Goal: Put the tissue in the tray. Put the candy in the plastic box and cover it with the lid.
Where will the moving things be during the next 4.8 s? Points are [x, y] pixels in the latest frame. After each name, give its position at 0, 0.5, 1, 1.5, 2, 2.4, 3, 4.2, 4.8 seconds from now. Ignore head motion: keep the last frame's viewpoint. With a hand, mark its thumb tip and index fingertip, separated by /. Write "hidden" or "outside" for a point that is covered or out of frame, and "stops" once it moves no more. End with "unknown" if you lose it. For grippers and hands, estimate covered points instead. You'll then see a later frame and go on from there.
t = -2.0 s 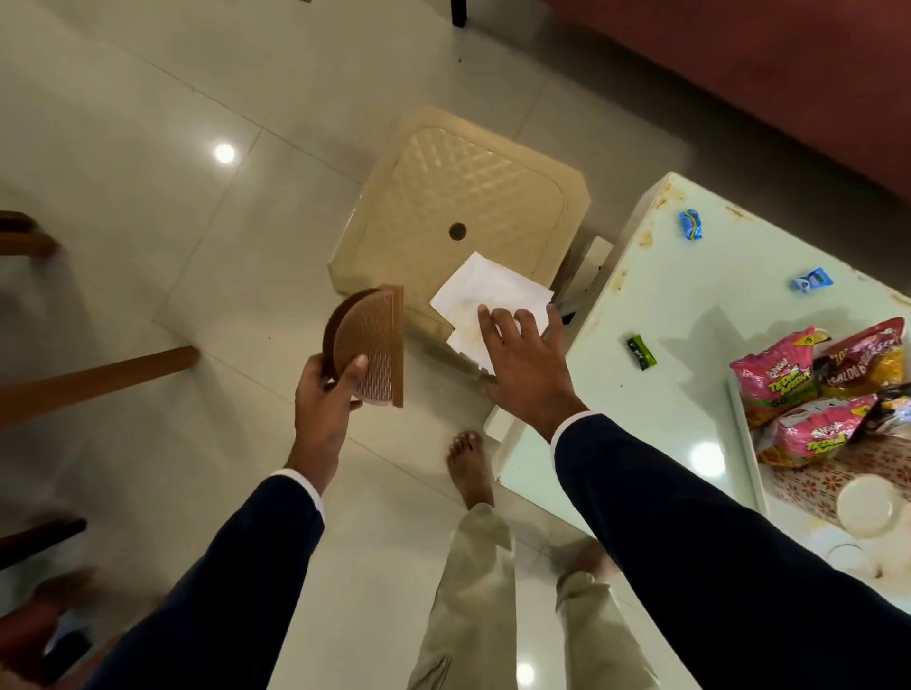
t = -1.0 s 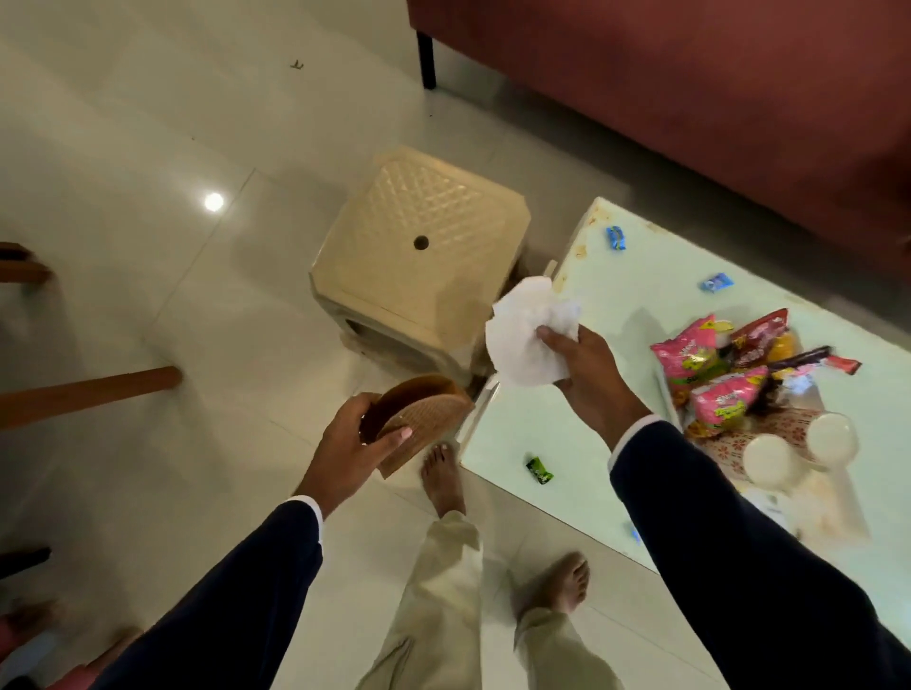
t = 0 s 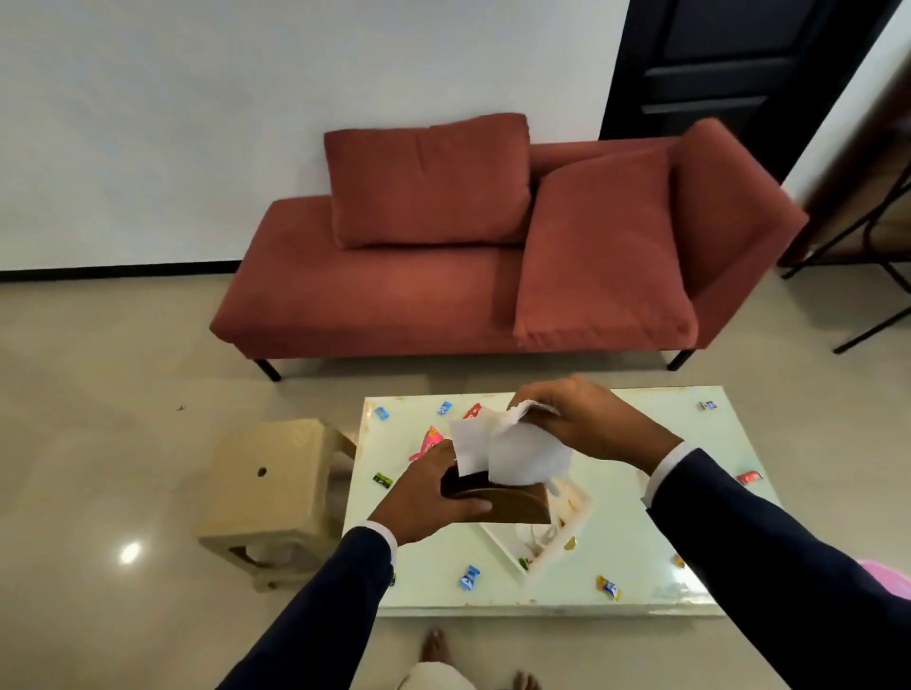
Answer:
white tissue: [510, 447] [474, 396] [463, 385] [505, 472] [557, 519] [532, 509] [533, 474] stops
brown wooden tissue holder: [498, 499] [494, 435] [467, 419] [511, 503] [566, 537] [542, 525] [549, 479] stops
white serving tray with snacks: [524, 519] [524, 519] [524, 519] [524, 519] [524, 519] [524, 519] [524, 519] [505, 489] [497, 478]
left hand: [495, 502]/[485, 444] [476, 426]/[461, 386] [453, 408]/[442, 354] [498, 502]/[494, 453] [556, 540]/[545, 508] [531, 528]/[518, 513] [453, 495]/[467, 482] [437, 449]/[432, 449] [421, 472]/[417, 472]
right hand: [521, 413]/[508, 415] [480, 397]/[468, 370] [460, 419]/[468, 361] [522, 497]/[511, 468] [590, 528]/[567, 508] [558, 511]/[535, 494] [586, 537]/[595, 519] [588, 523]/[586, 519] [574, 478]/[572, 473]

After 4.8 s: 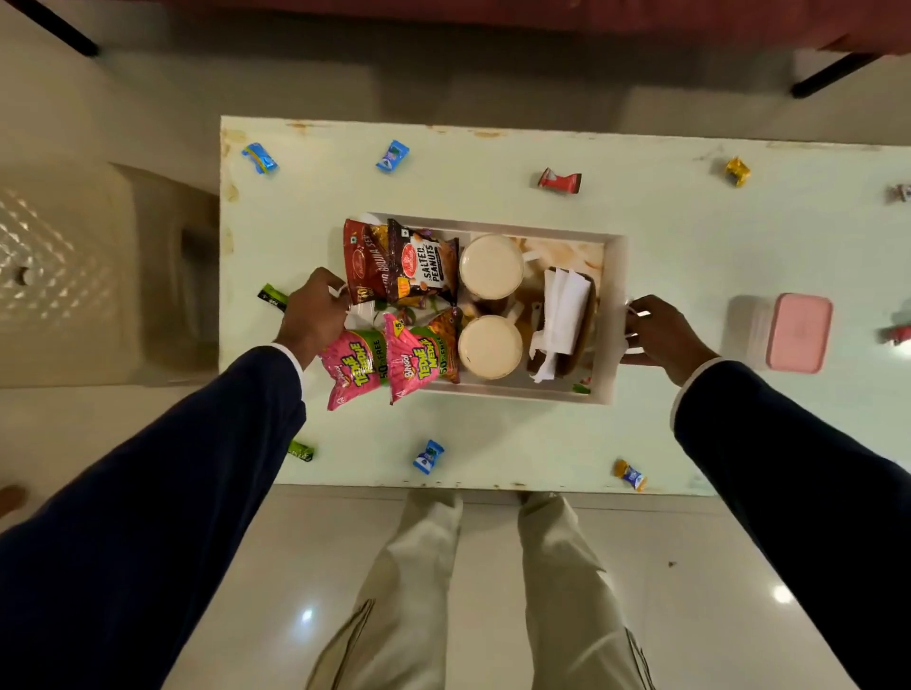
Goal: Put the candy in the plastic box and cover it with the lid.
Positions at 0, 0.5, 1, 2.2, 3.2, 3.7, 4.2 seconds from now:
clear plastic box: [793, 334] [793, 334] [790, 337] outside outside [742, 357] [739, 352]
pink plastic lid: [800, 333] [800, 333] [808, 331] outside outside [808, 345] [812, 345]
left hand: [349, 291]/[341, 289] [357, 306]/[357, 274] [635, 361]/[694, 343] outside outside [775, 346]/[758, 324] [765, 346]/[742, 314]
right hand: [625, 320]/[624, 316] [659, 344]/[655, 328] [822, 392]/[818, 354] outside outside [844, 374]/[828, 367] [854, 404]/[843, 383]

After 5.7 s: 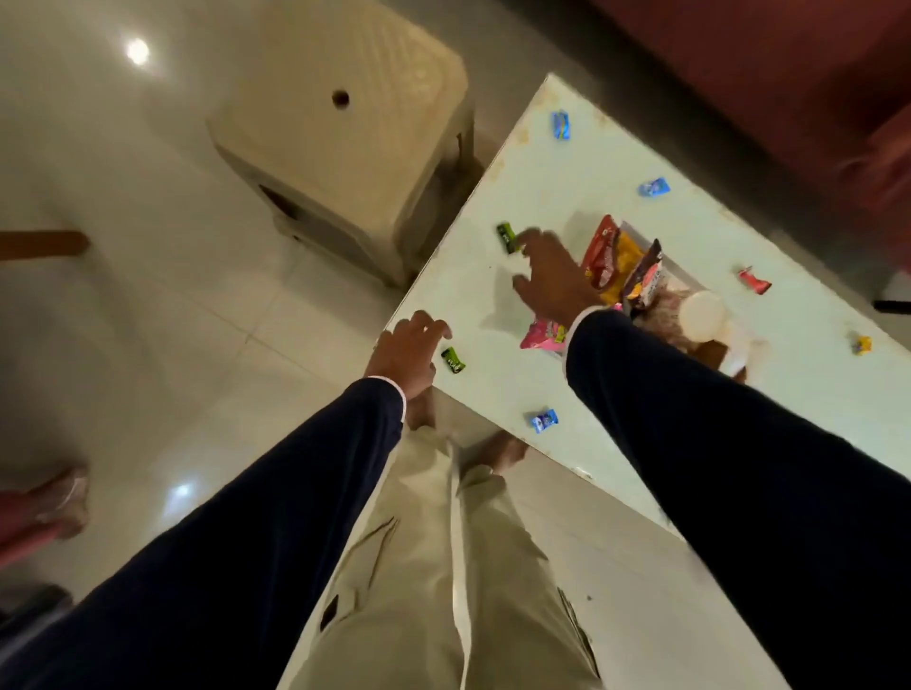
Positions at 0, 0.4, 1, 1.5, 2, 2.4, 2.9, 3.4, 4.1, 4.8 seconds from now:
green wrapped candy: [507, 236] [495, 252] [546, 282] [702, 389] [842, 516] [813, 478] stops
green wrapped candy: [453, 360] [459, 368] [468, 327] [622, 365] [823, 486] [809, 494] stops
blue wrapped candy: [561, 125] [561, 125] [561, 125] [561, 125] [561, 125] [561, 125] [561, 125] [561, 125] [559, 138] [832, 355]
blue wrapped candy: [653, 186] [653, 186] [653, 186] [653, 186] [653, 186] [653, 186] [653, 186] [653, 186] [640, 191] [884, 400]
left hand: [422, 362]/[444, 334] [444, 363]/[457, 342] [466, 332]/[481, 326] [629, 384]/[625, 370] [837, 502]/[839, 499] [813, 493]/[818, 480] [758, 409]/[781, 397] [547, 183]/[560, 156] [562, 136]/[556, 137] [842, 370]/[870, 367]
right hand: [521, 278]/[520, 245] [497, 259]/[497, 240] [540, 295]/[551, 280] [709, 406]/[690, 390] [862, 536]/[856, 535] [862, 529]/[861, 520] [832, 447]/[826, 435] [689, 206]/[679, 192] [634, 202]/[640, 190] [904, 407]/[906, 406]

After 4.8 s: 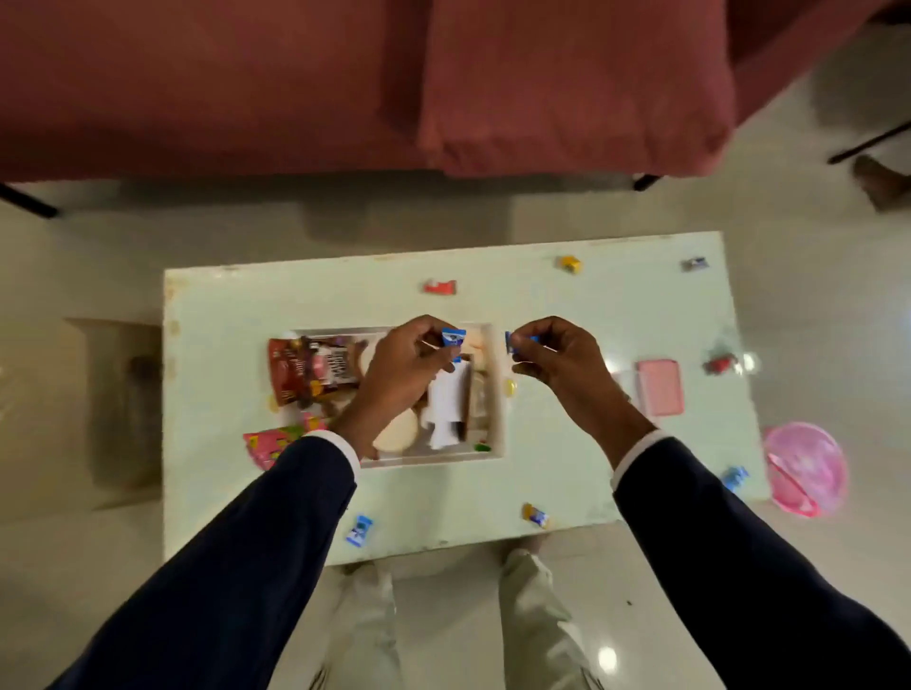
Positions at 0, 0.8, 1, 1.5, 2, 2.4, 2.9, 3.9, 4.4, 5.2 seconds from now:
blue wrapped candy: [451, 339] [618, 403] [618, 403] hidden hidden hidden hidden hidden hidden hidden
blue wrapped candy: [512, 343] [640, 404] [640, 404] hidden hidden hidden hidden hidden hidden hidden
blue wrapped candy: [360, 531] [360, 531] [360, 531] [360, 531] [365, 520] [494, 514] [620, 395] hidden hidden hidden
gold and blue wrapped candy: [534, 514] [534, 514] [534, 514] [525, 512] [485, 522] [560, 484] [635, 412] [634, 392] [634, 392] hidden
orange wrapped candy: [628, 468] [628, 468] [628, 468] [628, 468] [628, 468] [628, 468] [628, 468] [637, 472] [616, 406] [610, 398]
blue wrapped candy: [735, 478] [735, 478] [735, 478] [735, 478] [735, 478] [735, 478] [735, 478] [704, 482] [650, 407] hidden
left hand: [453, 352]/[457, 340] [630, 413]/[621, 395] [588, 442]/[599, 432] [394, 572]/[390, 543] [369, 525]/[360, 515] [509, 525]/[493, 516] [623, 403]/[614, 392] [646, 475]/[633, 466] [637, 416]/[620, 420] [680, 349]/[675, 352]
right hand: [512, 345]/[517, 342] [670, 419]/[668, 415] [649, 458]/[643, 450] [527, 530]/[530, 509] [488, 536]/[479, 522] [561, 504]/[563, 500] [647, 420]/[649, 419] [717, 494]/[714, 481] [658, 418]/[670, 412] [726, 379]/[718, 361]

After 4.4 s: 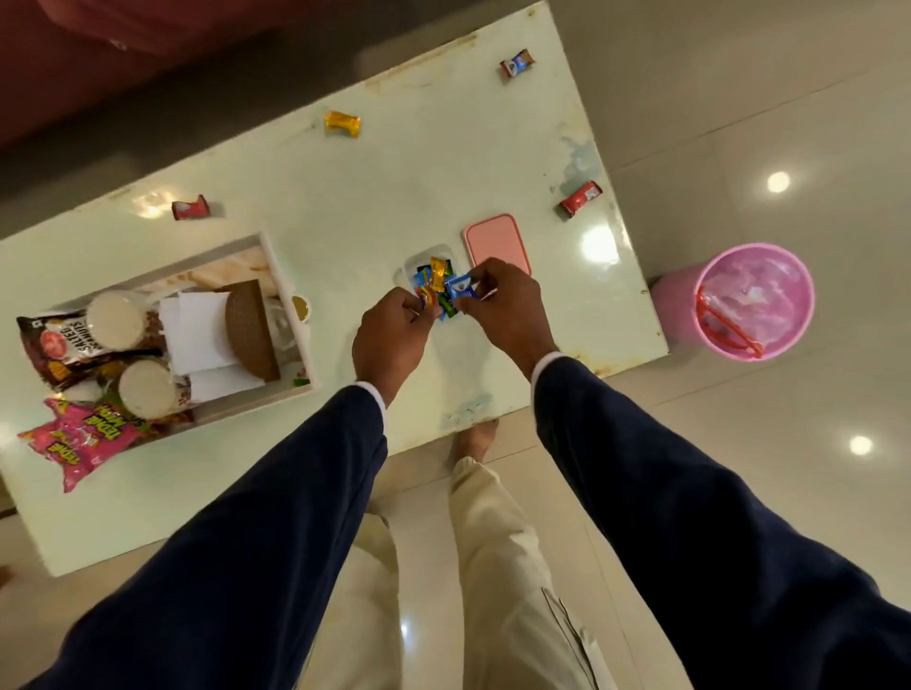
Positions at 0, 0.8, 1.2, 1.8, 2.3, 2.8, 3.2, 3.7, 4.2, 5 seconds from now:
red wrapped candy: [579, 198] [569, 214] [574, 221] [569, 223] [472, 284] [451, 281] [451, 281] [451, 281] hidden hidden
brown and blue wrapped candy: [517, 63] [517, 63] [517, 63] [493, 139] [429, 289] hidden hidden hidden hidden hidden
red wrapped candy: [189, 208] [189, 208] [189, 208] [189, 208] [189, 208] [189, 208] [189, 208] [199, 197] [381, 247] hidden
yellow wrapped candy: [343, 124] [343, 124] [343, 124] [343, 124] [343, 124] [343, 124] [339, 144] [364, 165] [455, 256] hidden
left hand: [436, 303]/[420, 313] [480, 198]/[478, 204] [509, 109]/[521, 54] [490, 142]/[494, 141] [430, 297]/[428, 280] [314, 249]/[325, 241] [188, 193]/[172, 170] [202, 205]/[205, 194] [393, 262]/[394, 244] [406, 285]/[406, 263]
right hand: [456, 300]/[470, 287] [578, 219]/[568, 198] [577, 217]/[578, 221] [568, 225]/[569, 225] [461, 292]/[467, 279] [415, 197]/[411, 191] [338, 163]/[325, 145] [360, 173]/[357, 164] [453, 265]/[442, 252] [475, 291]/[519, 238]

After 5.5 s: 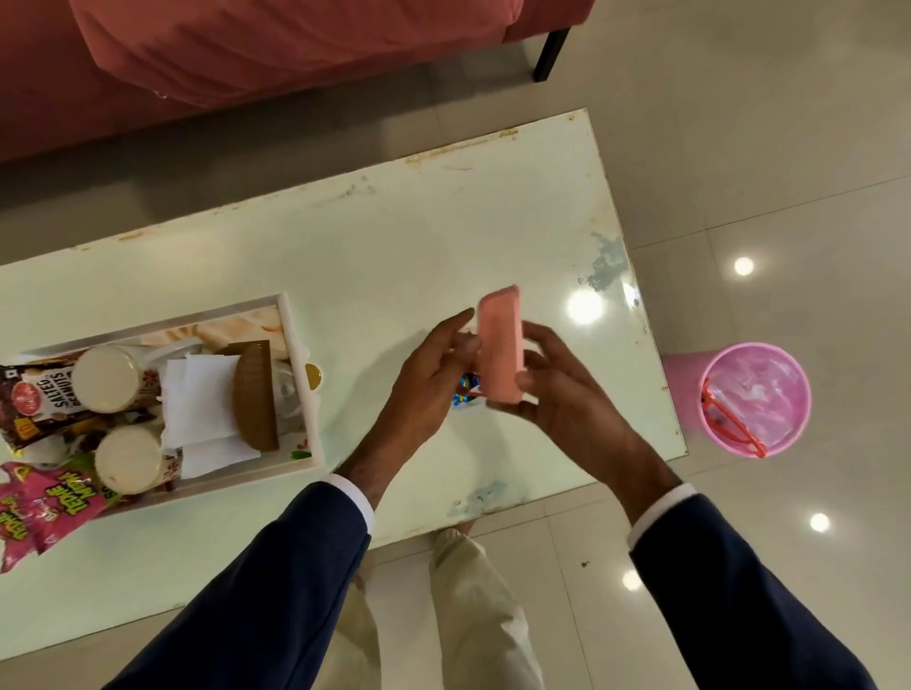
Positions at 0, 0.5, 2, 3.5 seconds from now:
clear plastic box: [467, 384] [467, 384] [457, 369] [322, 402]
pink plastic lid: [500, 344] [474, 375] [458, 367] [322, 396]
left hand: [470, 340]/[472, 314] [453, 374]/[438, 334] [424, 324]/[424, 337] [291, 428]/[280, 362]
right hand: [518, 378]/[504, 327] [496, 361]/[496, 341] [481, 355]/[479, 318] [342, 368]/[386, 332]

